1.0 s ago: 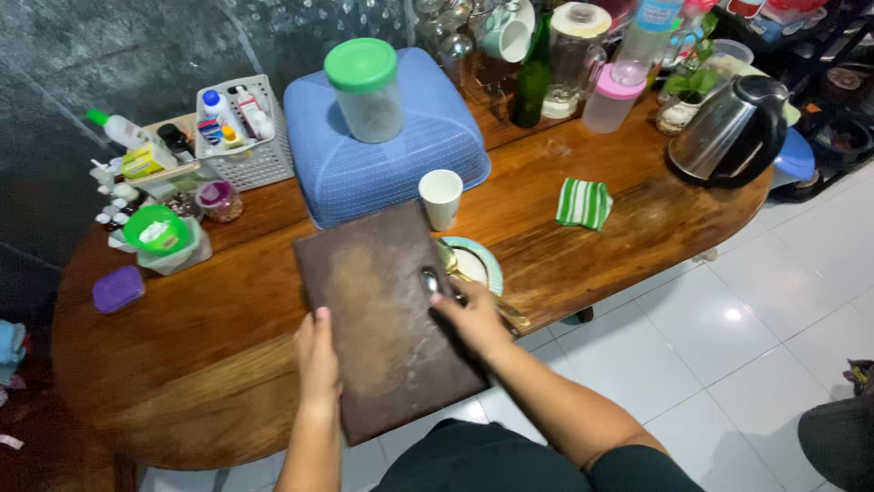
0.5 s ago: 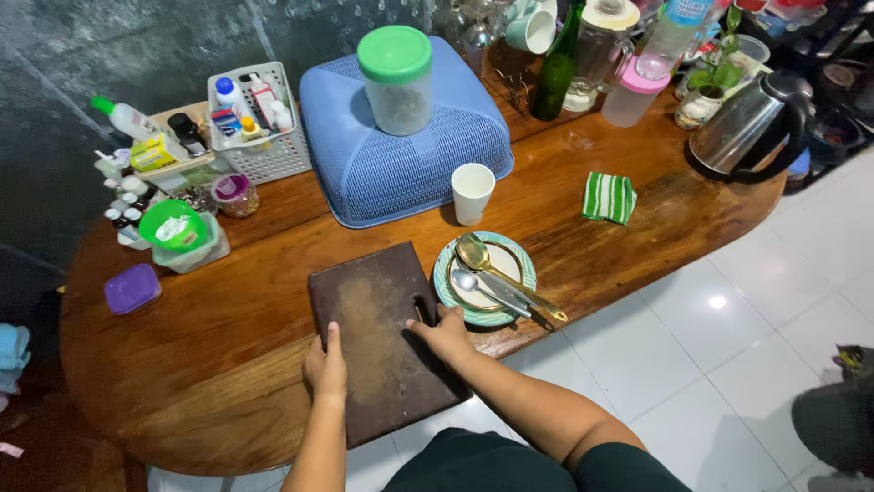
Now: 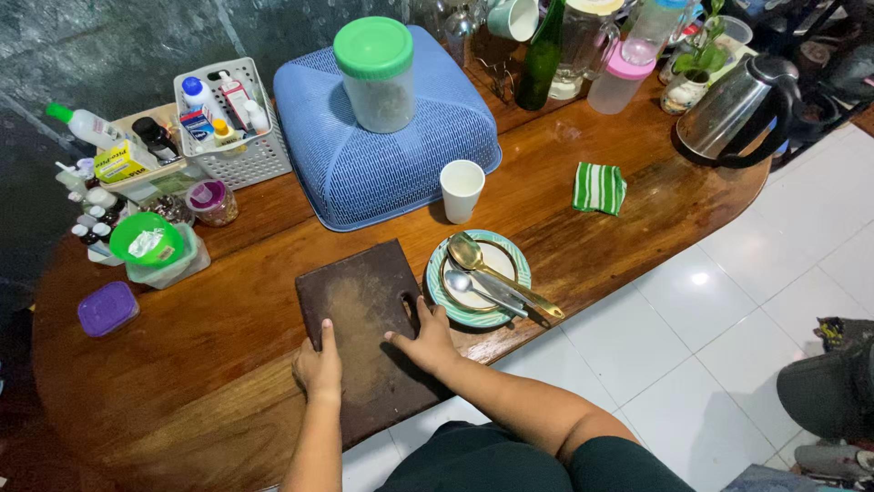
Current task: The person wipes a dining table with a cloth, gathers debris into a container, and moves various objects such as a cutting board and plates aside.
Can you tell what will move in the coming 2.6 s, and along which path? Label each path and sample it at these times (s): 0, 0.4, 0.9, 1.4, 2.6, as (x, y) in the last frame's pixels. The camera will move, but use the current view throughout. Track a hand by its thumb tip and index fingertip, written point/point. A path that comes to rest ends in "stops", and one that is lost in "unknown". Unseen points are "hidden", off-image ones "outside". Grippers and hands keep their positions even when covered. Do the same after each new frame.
dark brown cutting board: (371, 339) (368, 339) (392, 316) stops
stack of green-rimmed plates with spoons: (478, 277) (478, 277) (478, 277) (490, 271) (417, 320)
left hand: (328, 323)/(322, 339) (340, 323)/(314, 348) (397, 286)/(389, 268) (442, 276)/(433, 265) (354, 337)/(358, 318)
right hand: (388, 340)/(423, 297) (392, 347)/(418, 299) (488, 246)/(470, 242) (539, 226)/(517, 226) (468, 271)/(444, 271)

